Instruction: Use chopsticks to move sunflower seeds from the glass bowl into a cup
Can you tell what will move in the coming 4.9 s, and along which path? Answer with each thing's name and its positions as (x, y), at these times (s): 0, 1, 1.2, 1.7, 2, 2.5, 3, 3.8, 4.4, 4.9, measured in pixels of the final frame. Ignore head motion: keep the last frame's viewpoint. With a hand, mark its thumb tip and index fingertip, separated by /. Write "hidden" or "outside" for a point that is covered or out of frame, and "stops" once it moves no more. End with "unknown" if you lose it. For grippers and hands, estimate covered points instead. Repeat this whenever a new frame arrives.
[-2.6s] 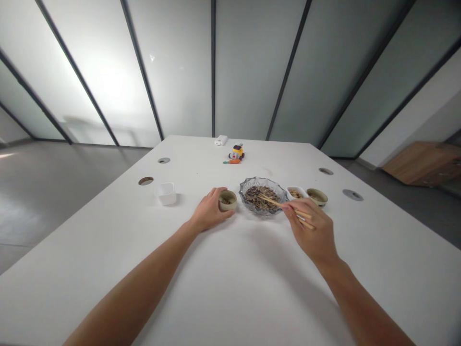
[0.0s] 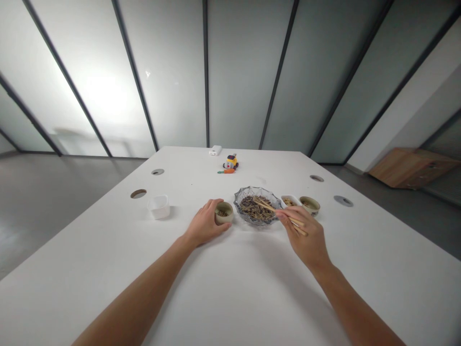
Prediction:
pair of wooden chopsticks: (281, 215) (276, 225) (286, 216) (281, 214) (285, 215) (274, 224) (281, 214) (283, 215) (265, 227) (283, 216)
right hand: (280, 215)/(275, 214) (278, 222)/(270, 222) (287, 214)/(280, 211) (279, 214)/(275, 215) (286, 212)/(280, 213) (277, 223)/(269, 222) (279, 213)/(275, 212) (286, 211)/(281, 213) (272, 227)/(263, 228) (283, 213)/(278, 212)

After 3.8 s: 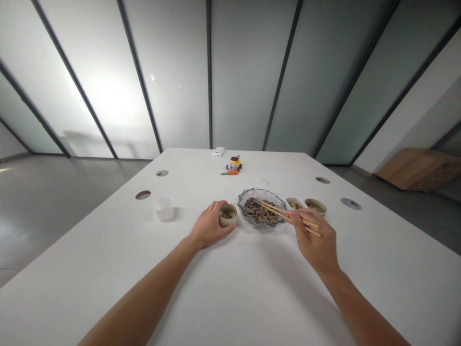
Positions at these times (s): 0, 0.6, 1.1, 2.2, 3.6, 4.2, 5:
pair of wooden chopsticks: (288, 217) (270, 229) (288, 218) (279, 227) (277, 229) (281, 220) (277, 228)
right hand: (291, 213)/(286, 216) (277, 229)/(268, 230) (288, 215)/(283, 214) (283, 228)/(274, 226) (282, 228)/(273, 229) (281, 221)/(276, 221) (284, 226)/(275, 231)

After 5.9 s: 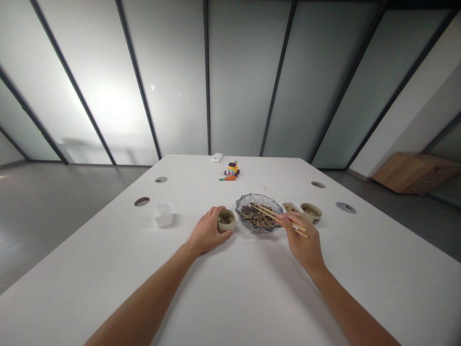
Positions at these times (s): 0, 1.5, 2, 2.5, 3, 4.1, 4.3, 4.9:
pair of wooden chopsticks: (279, 219) (276, 220) (276, 220) (283, 220) (288, 221) (274, 229) (287, 221) (283, 220)
right hand: (283, 216)/(278, 219) (276, 220)/(273, 222) (276, 220)/(272, 222) (285, 218)/(278, 220) (290, 218)/(285, 220) (281, 224)/(274, 228) (288, 219)/(281, 219) (283, 219)/(280, 220)

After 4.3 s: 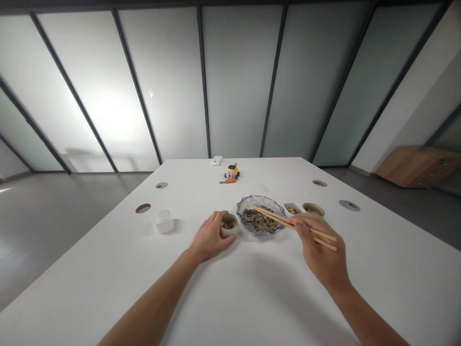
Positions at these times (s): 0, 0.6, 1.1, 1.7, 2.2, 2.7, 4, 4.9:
pair of wooden chopsticks: (292, 224) (288, 223) (288, 222) (287, 223) (287, 223) (276, 235) (287, 225) (271, 246)
right hand: (294, 221)/(286, 223) (288, 221)/(284, 223) (287, 221)/(284, 222) (285, 223)/(281, 223) (285, 223)/(281, 224) (285, 231)/(277, 235) (285, 224)/(282, 224) (279, 245)/(270, 250)

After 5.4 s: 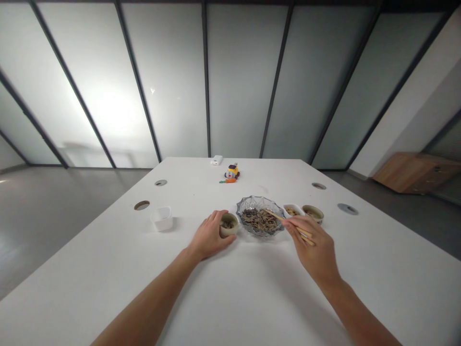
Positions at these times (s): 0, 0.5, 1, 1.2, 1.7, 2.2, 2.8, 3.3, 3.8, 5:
pair of wooden chopsticks: (290, 225) (290, 225) (270, 239) (287, 226) (285, 224) (287, 223) (288, 224) (283, 227) (285, 225) (289, 230)
right hand: (287, 224)/(285, 224) (287, 223)/(283, 224) (277, 236)/(270, 239) (287, 226)/(281, 227) (284, 225)/(281, 225) (292, 222)/(285, 223) (291, 222)/(285, 224) (281, 226)/(277, 227) (285, 224)/(280, 224) (291, 224)/(288, 229)

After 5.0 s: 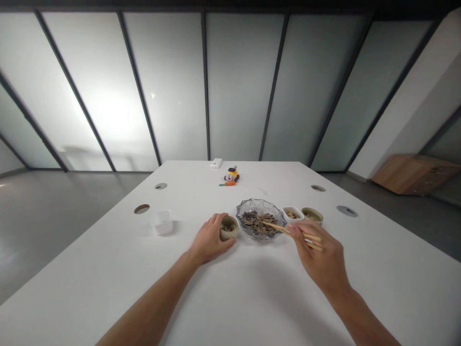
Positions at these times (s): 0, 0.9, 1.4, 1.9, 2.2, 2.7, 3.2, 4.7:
pair of wooden chopsticks: (290, 233) (290, 232) (296, 232) (286, 238) (289, 229) (286, 228) (275, 246) (276, 247)
right hand: (291, 226)/(288, 232) (291, 226)/(289, 232) (300, 229)/(292, 233) (289, 237)/(281, 239) (289, 227)/(286, 231) (286, 228)/(282, 230) (282, 243)/(275, 248) (283, 248)/(275, 252)

